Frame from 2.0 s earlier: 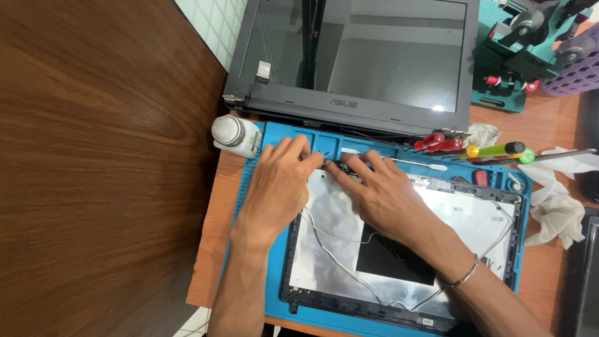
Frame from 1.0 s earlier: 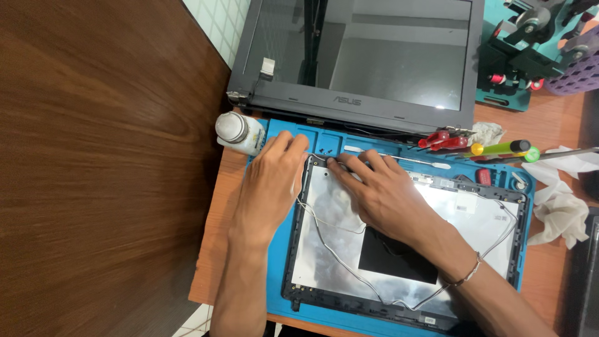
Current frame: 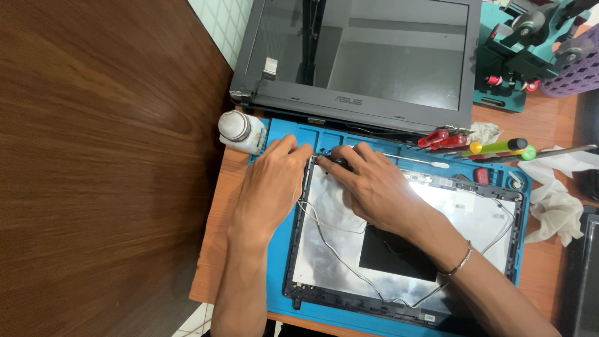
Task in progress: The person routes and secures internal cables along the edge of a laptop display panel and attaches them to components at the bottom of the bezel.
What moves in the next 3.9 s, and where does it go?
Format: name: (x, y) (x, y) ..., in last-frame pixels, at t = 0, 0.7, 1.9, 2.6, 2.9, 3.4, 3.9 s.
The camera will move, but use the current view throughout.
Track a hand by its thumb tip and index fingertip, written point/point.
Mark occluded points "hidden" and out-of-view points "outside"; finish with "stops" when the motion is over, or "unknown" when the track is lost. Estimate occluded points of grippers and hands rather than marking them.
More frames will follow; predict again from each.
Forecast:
black display cable with connector: (395, 249) (386, 251) (382, 248) (380, 252) stops
left hand: (299, 162)/(305, 154) (300, 166)/(307, 162) (294, 185)/(309, 165) (291, 183)/(301, 168) (291, 187)/(301, 173) (295, 185)/(300, 177) (298, 185)/(305, 176)
right hand: (351, 193)/(323, 156) (351, 194)/(321, 157) (352, 192)/(318, 154) (351, 191)/(316, 157) (352, 190)/(314, 164) stops

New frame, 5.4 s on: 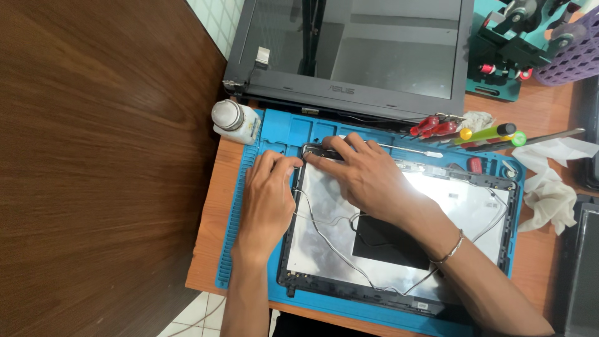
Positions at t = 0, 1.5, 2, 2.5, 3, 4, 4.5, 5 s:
black display cable with connector: (369, 244) (363, 251) (363, 252) (364, 254) (361, 254) (357, 261) stops
left hand: (289, 170)/(299, 164) (299, 167)/(298, 168) (291, 169)/(290, 167) (293, 188)/(297, 174) (293, 189)/(294, 181) (292, 197)/(295, 185) (293, 192)/(295, 185) (286, 202)/(289, 188)
right hand: (347, 181)/(310, 153) (345, 182)/(308, 154) (345, 183)/(307, 155) (348, 182)/(307, 154) (345, 187)/(304, 167) (341, 192)/(300, 172) (343, 192)/(300, 175) (347, 199)/(300, 177)

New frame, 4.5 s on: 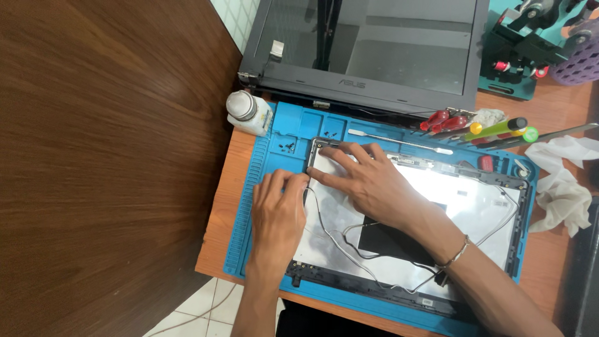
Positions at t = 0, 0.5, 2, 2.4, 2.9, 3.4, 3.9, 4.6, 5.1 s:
laptop display back cover with silver foil lining: (407, 224) (407, 224) (407, 224) (407, 224) (407, 224) (407, 224) (410, 225) (414, 223) (416, 214)
thin white antenna cable: (331, 236) (331, 236) (324, 242) (323, 251) (325, 268) (327, 268) (328, 262) (318, 246) (325, 246)
black display cable with connector: (363, 256) (363, 256) (354, 267) (354, 270) (356, 278) (357, 280) (358, 277) (347, 270) (355, 268)
left hand: (303, 186)/(305, 179) (295, 196)/(299, 182) (296, 203)/(297, 189) (296, 209)/(293, 207) (294, 235)/(285, 238) (297, 255)/(285, 223) (302, 213)/(298, 204) (304, 200)/(304, 190) (305, 206)/(306, 190)
right hand: (352, 188)/(310, 169) (356, 195)/(310, 171) (352, 196)/(308, 174) (338, 200)/(312, 173) (334, 199)/(312, 173) (320, 212)/(313, 174) (322, 208)/(316, 171) (322, 203)/(318, 169) (324, 201)/(320, 165)

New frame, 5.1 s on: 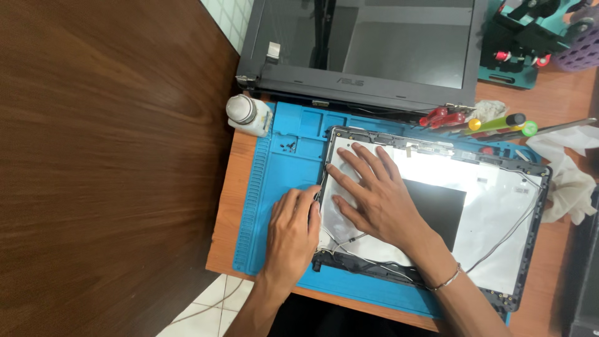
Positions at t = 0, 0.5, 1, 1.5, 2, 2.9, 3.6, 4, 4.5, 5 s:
left hand: (317, 206)/(316, 190) (316, 196)/(319, 188) (323, 199)/(317, 186) (323, 201)/(319, 195) (320, 204)/(323, 196) (315, 211)/(317, 201) (312, 211)/(314, 201) (308, 223)/(314, 207) (308, 223)/(312, 209) (311, 225)/(315, 214)
right hand: (335, 200)/(329, 165) (340, 199)/(328, 177) (341, 206)/(325, 188) (340, 206)/(326, 189) (339, 207)/(326, 189) (341, 207)/(325, 194) (346, 210)/(323, 197) (339, 214)/(323, 199) (345, 227)/(318, 210) (348, 229)/(323, 217)

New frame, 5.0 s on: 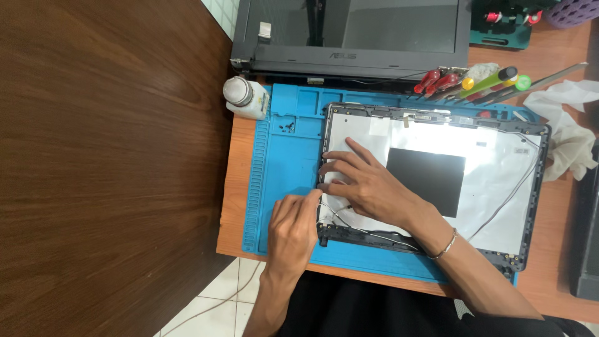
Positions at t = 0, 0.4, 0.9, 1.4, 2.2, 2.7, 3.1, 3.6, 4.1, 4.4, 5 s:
thin white antenna cable: (344, 223) (344, 224) (343, 223) (342, 226) (341, 225) (342, 226) (341, 227) (325, 217) (319, 216) (317, 217) (335, 204)
left hand: (314, 202)/(316, 191) (313, 206)/(319, 193) (312, 208)/(304, 194) (312, 215)/(313, 205) (304, 221)/(311, 205) (313, 225)/(310, 209) (314, 228)/(305, 214) (312, 229)/(306, 219) (313, 230)/(307, 225) stops
right hand: (350, 205)/(325, 194) (349, 205)/(327, 195) (351, 208)/(323, 197) (350, 206)/(323, 198) (345, 203)/(323, 201) (348, 203)/(323, 202) (333, 211)/(324, 208) (334, 222)/(331, 213) (329, 226)/(331, 214) (328, 226)/(330, 212) (347, 218)/(354, 206)

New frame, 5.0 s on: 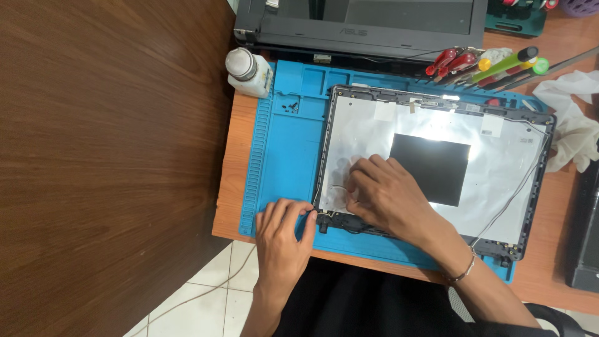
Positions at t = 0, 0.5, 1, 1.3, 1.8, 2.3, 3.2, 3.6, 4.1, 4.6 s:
thin white antenna cable: (339, 188) (356, 173) (327, 216) (327, 216) (331, 220) stops
right hand: (350, 203)/(358, 191) (364, 190)/(373, 180) (342, 206)/(323, 184) (335, 200)/(328, 184) (336, 199)/(328, 186) (341, 207)/(322, 193) (343, 210)/(323, 201) (345, 208)/(322, 202) (350, 207)/(323, 206) (335, 237)/(342, 217)

